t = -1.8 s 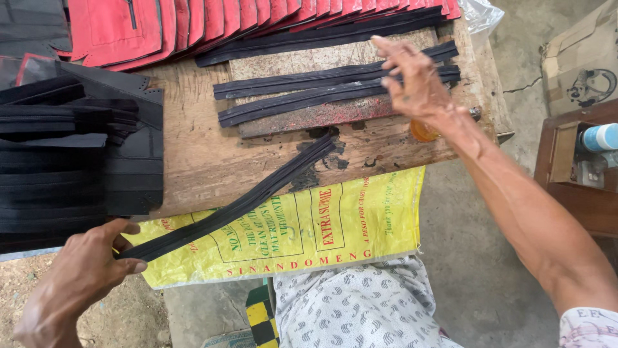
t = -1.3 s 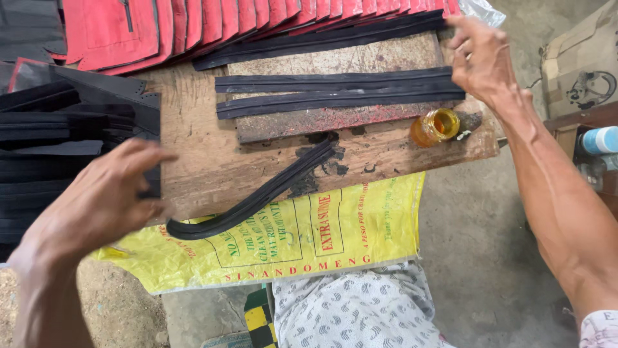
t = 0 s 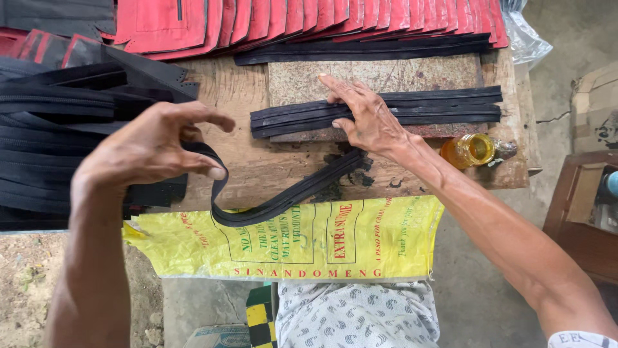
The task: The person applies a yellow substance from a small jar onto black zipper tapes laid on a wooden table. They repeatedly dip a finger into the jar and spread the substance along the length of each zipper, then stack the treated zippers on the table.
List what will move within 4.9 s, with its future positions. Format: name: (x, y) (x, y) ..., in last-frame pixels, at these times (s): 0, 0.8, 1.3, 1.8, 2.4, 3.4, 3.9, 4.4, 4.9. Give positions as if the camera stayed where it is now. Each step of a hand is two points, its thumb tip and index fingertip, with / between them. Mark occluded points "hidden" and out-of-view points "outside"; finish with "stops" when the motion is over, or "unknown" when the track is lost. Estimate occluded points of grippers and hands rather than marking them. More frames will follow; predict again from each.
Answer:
black zipper tape: (259, 213) (260, 212) (265, 201) (266, 200) (268, 206) (260, 220) (314, 226) (354, 112) (407, 41)
black zipper tape: (391, 117) (377, 127) stops
black zipper tape: (362, 49) (362, 49) (378, 51) (379, 51) (384, 71) (366, 96) stops
left hand: (224, 180)/(234, 124) (251, 108)/(257, 83) (260, 86)/(264, 67) (249, 92)/(257, 63) (248, 105)/(258, 80) (230, 143)/(237, 104) (291, 140)/(341, 78) (227, 39)/(243, 36) (209, 31)/(210, 14)
right hand: (336, 125)/(321, 72) (500, 51)/(529, 22) (493, 52)/(526, 29) (507, 48)/(533, 13) (513, 53)/(537, 4) (459, 93)/(460, 58) (373, 98)/(333, 65) (468, 56)/(384, 22) (579, 7)/(558, 18)

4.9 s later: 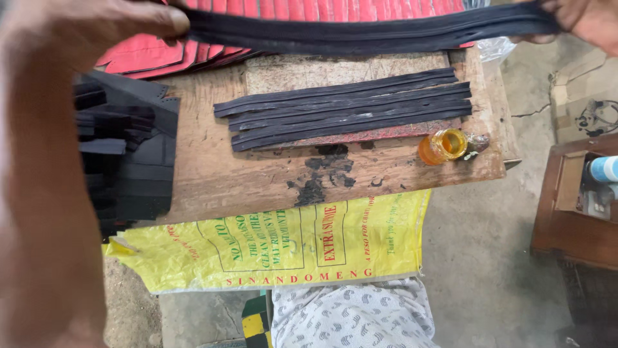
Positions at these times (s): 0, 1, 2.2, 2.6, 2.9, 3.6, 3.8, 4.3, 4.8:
black zipper tape: (357, 37) (343, 67) (342, 75) stops
left hand: (172, 41)/(172, 24) (217, 77)/(209, 54) (229, 139)/(215, 123) (239, 153)/(235, 121) (236, 146)/(246, 124) (239, 141)/(245, 127) (244, 151)/(233, 113) (237, 150)/(237, 116) (235, 138)/(242, 125)
right hand: outside/(502, 8) (463, 63)/(465, 27) (469, 97)/(492, 68) (472, 95)/(491, 73) (464, 98)/(481, 67) (466, 103)/(476, 73) (467, 100)/(476, 76) (466, 97)/(475, 79) (472, 100)/(481, 81)

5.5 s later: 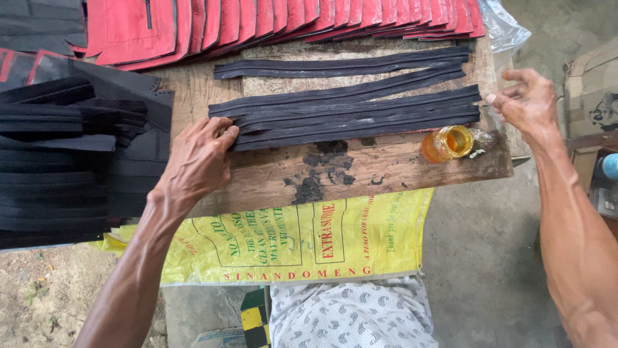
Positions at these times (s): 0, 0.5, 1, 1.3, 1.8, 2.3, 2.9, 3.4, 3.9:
black zipper tape: (342, 68) (342, 68) (342, 68) (342, 68) (342, 68) (342, 68) (343, 63) (339, 76) (328, 89)
left hand: (217, 157)/(232, 125) (221, 111)/(220, 98) (227, 110)/(221, 99) (220, 100)/(215, 88) (235, 113)/(222, 97) (198, 91)/(201, 79) (225, 78)/(219, 78) (205, 101)/(205, 92) outside
right hand: (490, 96)/(507, 71) (468, 69)/(492, 43) (471, 80)/(487, 52) (473, 75)/(487, 51) (473, 72)/(494, 46) (486, 62)/(500, 37) (471, 54)/(492, 29) (469, 64)/(484, 38) unknown

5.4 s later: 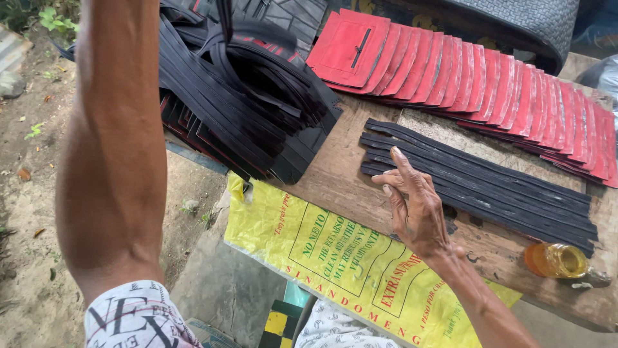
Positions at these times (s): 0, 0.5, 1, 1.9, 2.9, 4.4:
black zipper tape: hidden (503, 118) (544, 181) (472, 258) (473, 256) (469, 253)
right hand: (387, 186)/(398, 148) (526, 147)/(576, 100) (571, 192)/outside (582, 321)/outside (569, 315)/outside (562, 286)/(552, 261)

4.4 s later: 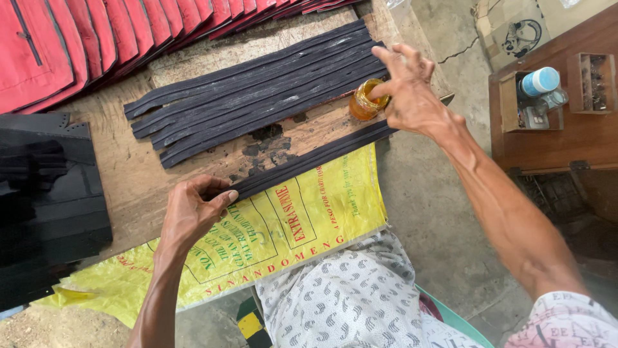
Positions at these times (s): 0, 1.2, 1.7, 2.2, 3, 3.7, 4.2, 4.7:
right hand: (395, 110)/(375, 99) (428, 159)/(431, 115) (425, 162)/(423, 116) (402, 169)/(379, 140) (441, 145)/(430, 114) (399, 162)/(373, 148) (403, 114)/(376, 98) (415, 107)/(390, 107)

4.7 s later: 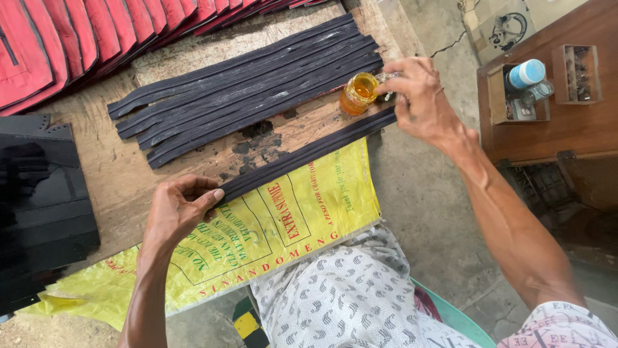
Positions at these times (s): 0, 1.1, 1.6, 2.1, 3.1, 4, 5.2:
left hand: (220, 193)/(218, 186) (221, 193)/(218, 186) (220, 195)/(218, 186) (220, 194)/(219, 185) (219, 198)/(218, 188) (219, 198)/(219, 188) (207, 197)/(201, 187)
right hand: (403, 101)/(378, 102) (394, 166)/(393, 121) (378, 179)/(373, 131) (356, 184)/(334, 152) (377, 168)/(359, 138) (387, 152)/(367, 132) (402, 121)/(397, 112)

